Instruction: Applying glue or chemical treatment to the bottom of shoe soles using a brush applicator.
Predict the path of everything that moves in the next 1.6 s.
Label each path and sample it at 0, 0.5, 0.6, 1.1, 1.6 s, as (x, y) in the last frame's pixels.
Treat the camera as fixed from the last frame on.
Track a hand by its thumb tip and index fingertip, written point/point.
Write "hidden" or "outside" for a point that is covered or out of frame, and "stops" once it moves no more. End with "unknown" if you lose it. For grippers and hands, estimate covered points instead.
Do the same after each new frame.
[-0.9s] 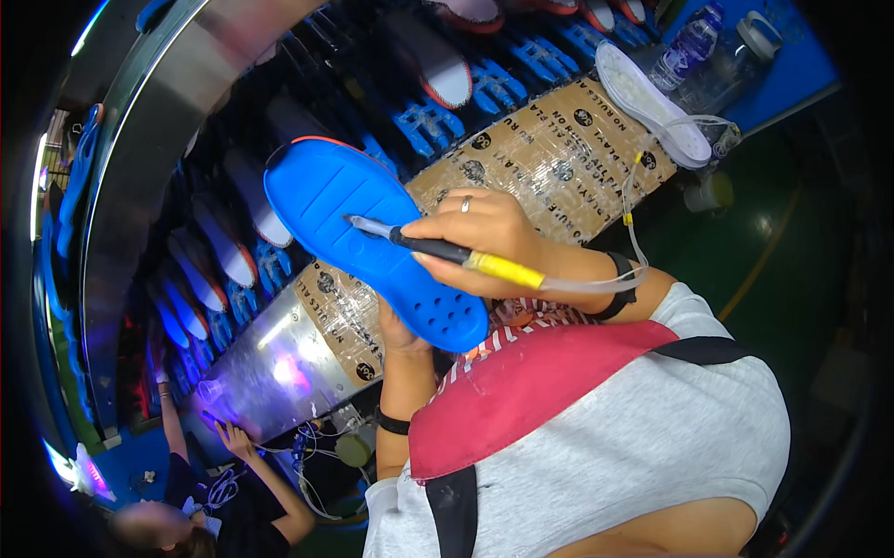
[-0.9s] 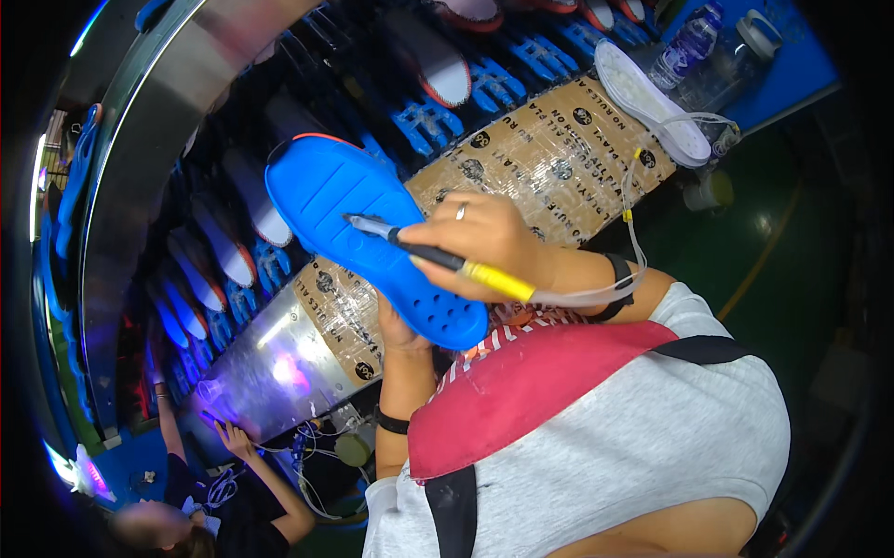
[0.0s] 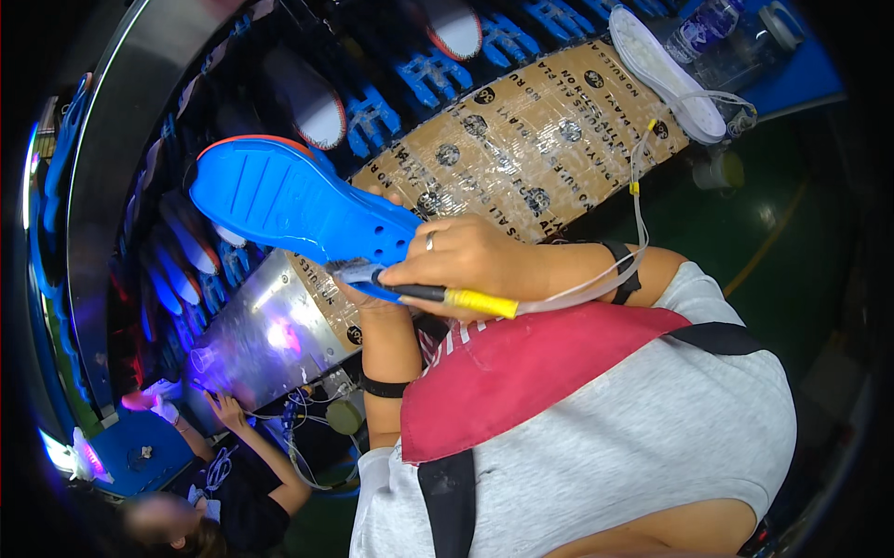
blue shoe sole: (314, 212) (274, 234) (268, 232) (386, 189) (411, 233)
glue brush with yellow tape: (426, 293) (437, 298) (443, 290) (449, 307) (464, 303)
left hand: (320, 246)/(348, 192) (283, 267)/(317, 209) (278, 269)/(317, 207) (339, 224)/(367, 199) (380, 234)/(401, 227)
right hand: (415, 299)/(398, 279) (428, 323)/(403, 310) (436, 328)/(409, 312) (444, 321)/(420, 316) (462, 321)/(435, 323)

